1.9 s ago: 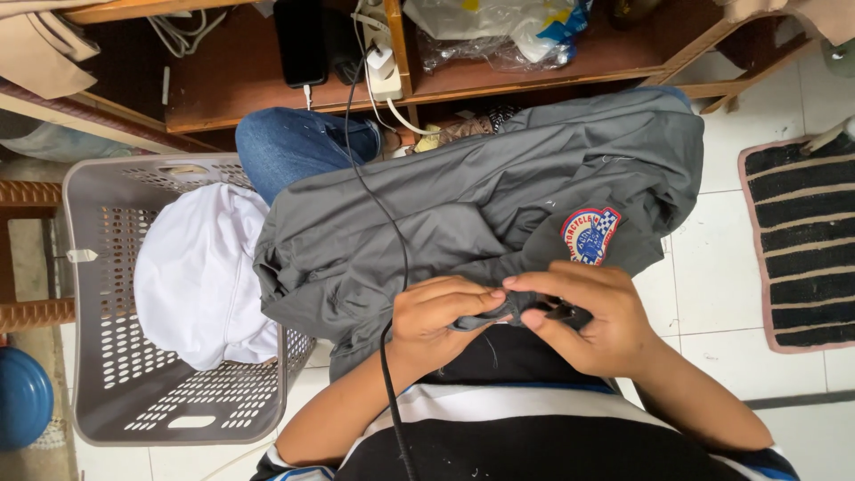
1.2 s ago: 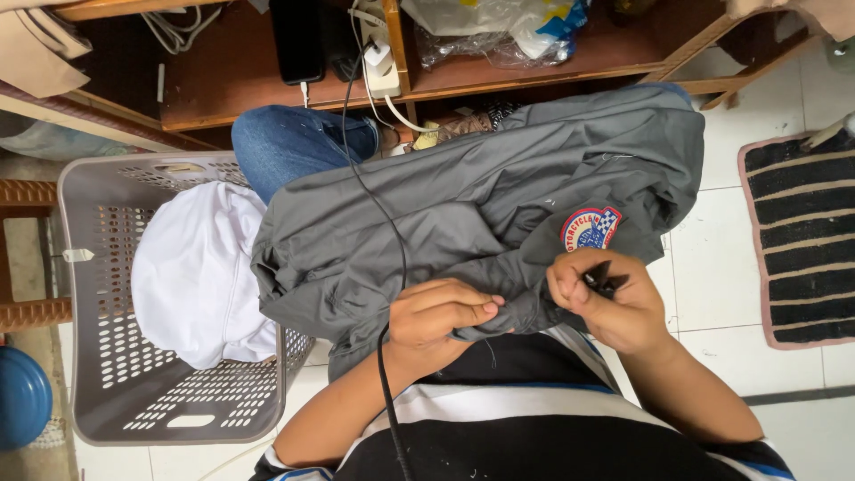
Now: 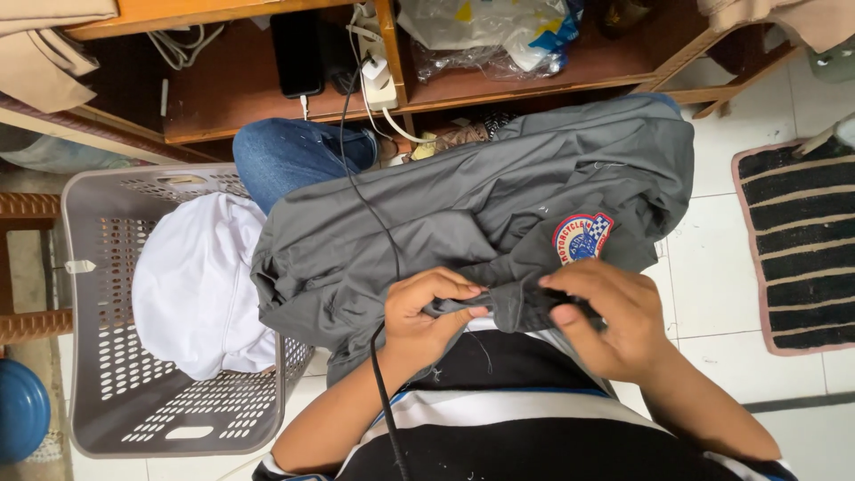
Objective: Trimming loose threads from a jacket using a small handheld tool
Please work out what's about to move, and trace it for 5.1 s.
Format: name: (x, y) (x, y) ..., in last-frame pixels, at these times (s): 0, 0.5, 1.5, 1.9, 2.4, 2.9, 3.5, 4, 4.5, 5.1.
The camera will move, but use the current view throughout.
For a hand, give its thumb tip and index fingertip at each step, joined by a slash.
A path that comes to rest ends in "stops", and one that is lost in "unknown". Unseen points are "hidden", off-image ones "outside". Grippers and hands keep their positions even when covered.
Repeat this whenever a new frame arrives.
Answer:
small black thread snips: (588, 314) (568, 318) (567, 317) (570, 314) (567, 316) (553, 326) (624, 296) (512, 345) (532, 364) (509, 381)
left hand: (487, 303)/(478, 297) (485, 300)/(476, 294) (487, 301)/(475, 295) (487, 302)/(476, 297) (488, 301)/(476, 299) (487, 304)/(477, 298) (482, 306)/(478, 299) (465, 281)/(462, 280) (503, 387)/(487, 358) (486, 321)/(491, 281)
right hand: (555, 310)/(544, 283) (527, 297)/(523, 287) (525, 298)/(522, 296) (526, 297)/(523, 297) (524, 297)/(524, 297) (501, 346)/(512, 284) (603, 280)/(566, 302) (513, 326)/(510, 311) (539, 318)/(545, 323) (526, 347)/(509, 343)

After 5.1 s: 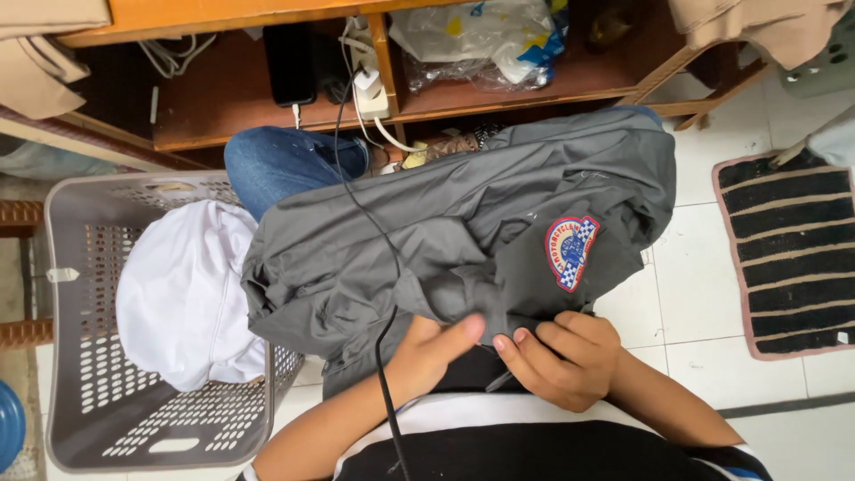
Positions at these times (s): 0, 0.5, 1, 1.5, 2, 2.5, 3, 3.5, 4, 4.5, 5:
small black thread snips: (501, 381) (507, 378) (513, 369) hidden hidden hidden hidden hidden hidden hidden hidden
left hand: (479, 323)/(483, 283) (480, 306)/(475, 340) (486, 318)/(477, 346) (495, 320)/(509, 316) (499, 323)/(502, 310) (499, 317)/(498, 322) (487, 298)/(486, 304) (487, 313)/(487, 322) (494, 309)/(484, 322) (492, 309)/(483, 325) (490, 309)/(477, 317)
right hand: (517, 347)/(501, 343) (517, 345)/(510, 342) (507, 324)/(509, 326) (521, 323)/(520, 295) (511, 313)/(515, 295) (517, 315)/(518, 297) (520, 316)/(523, 316) (513, 310)/(514, 301) stops

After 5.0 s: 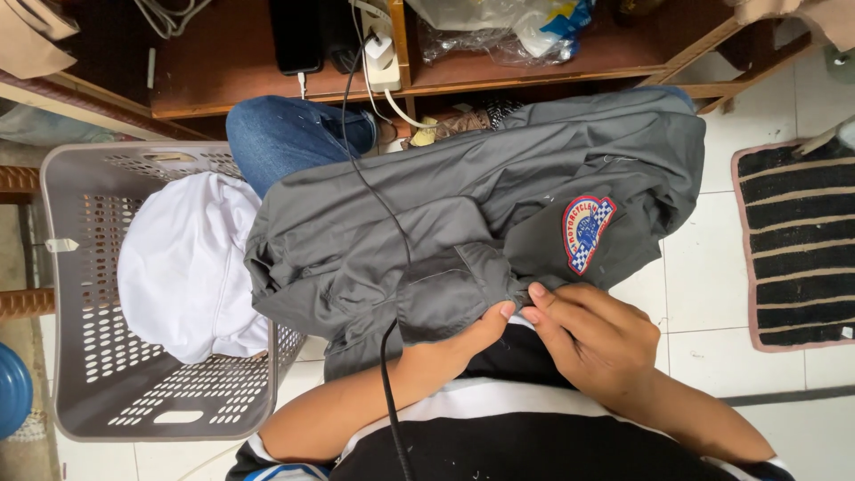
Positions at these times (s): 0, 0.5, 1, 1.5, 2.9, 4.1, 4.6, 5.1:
small black thread snips: hidden hidden hidden hidden (568, 283) (575, 334) (564, 314) (522, 360)
left hand: (507, 305)/(493, 312) (509, 305)/(507, 303) (507, 302)/(505, 298) (505, 302)/(513, 301) (495, 304)/(495, 303) (476, 278)/(482, 301) (497, 290)/(489, 312) (507, 292)/(504, 301)
right hand: (531, 302)/(536, 299) (528, 305)/(535, 298) (526, 306)/(533, 296) (526, 306)/(532, 300) (526, 278)/(537, 276) (518, 326)/(527, 292) (516, 296)/(518, 295) (512, 332)/(500, 321)

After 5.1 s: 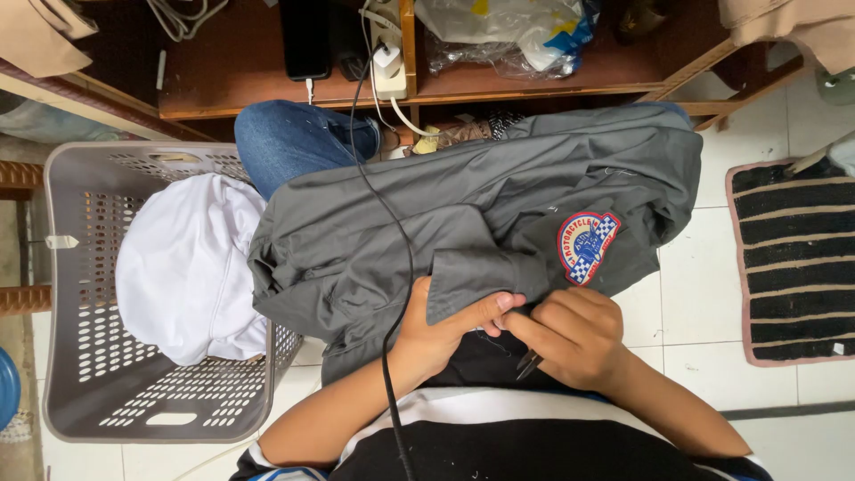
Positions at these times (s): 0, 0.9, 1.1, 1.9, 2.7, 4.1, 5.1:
small black thread snips: (529, 361) hidden hidden hidden (577, 310) hidden (608, 306)
left hand: (514, 296)/(510, 304) (510, 306)/(501, 305) (511, 304)/(499, 303) (502, 296)/(497, 316) (503, 301)/(501, 320) (504, 299)/(503, 319) (494, 281)/(495, 312)
right hand: (520, 333)/(506, 323) (534, 293)/(535, 294) (532, 289)/(529, 290) (535, 292)/(541, 286) (532, 289)/(542, 279) (535, 290)/(537, 294) (577, 307)/(568, 327)

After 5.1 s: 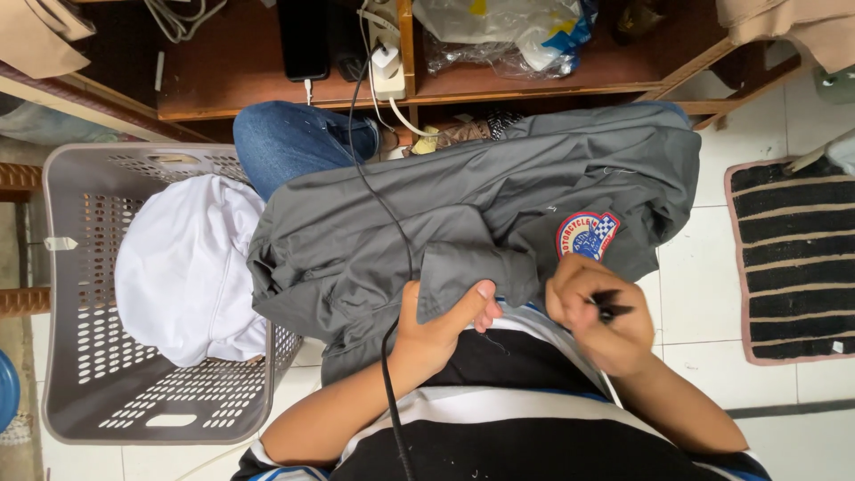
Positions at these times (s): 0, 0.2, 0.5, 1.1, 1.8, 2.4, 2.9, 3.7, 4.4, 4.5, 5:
small black thread snips: (608, 305) (604, 313) (559, 318) (611, 305) (573, 299) (566, 313) (560, 324) (560, 323) (565, 323) (562, 326) (547, 323)
left hand: (494, 280)/(495, 311) (494, 283)/(494, 308) (509, 292)/(492, 315) (499, 288)/(491, 309) (497, 304)/(493, 303) (493, 291)/(485, 306) stops
right hand: (576, 306)/(568, 326) (548, 313)/(552, 307) (518, 280)/(520, 283) (575, 295)/(561, 298) (552, 280)/(543, 293) (527, 298)/(525, 294) (523, 300)/(523, 293) (526, 298)/(523, 291) (524, 303)/(530, 288) (523, 304)/(526, 292) (520, 300)/(514, 297)

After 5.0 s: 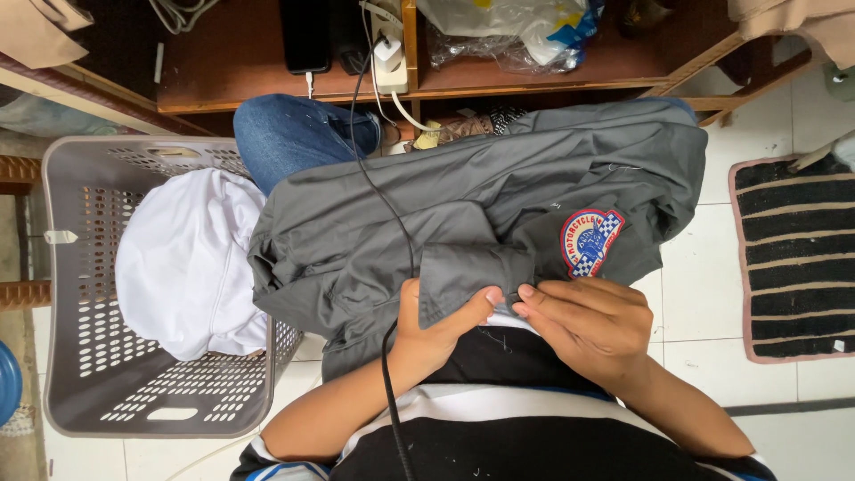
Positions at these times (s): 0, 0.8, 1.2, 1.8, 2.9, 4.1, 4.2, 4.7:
small black thread snips: (552, 322) (529, 319) (580, 293) (560, 315) (536, 304) stops
left hand: (499, 289)/(489, 304) (505, 283)/(482, 311) (494, 275)/(492, 303) (497, 282)/(490, 304) (498, 288)/(492, 320) (502, 291)/(493, 318) (502, 291)/(492, 320) (498, 289)/(485, 322)
right hand: (525, 298)/(519, 295) (514, 286)/(514, 289) (559, 284)/(545, 300) (513, 293)/(523, 287) (531, 307)/(536, 306) stops

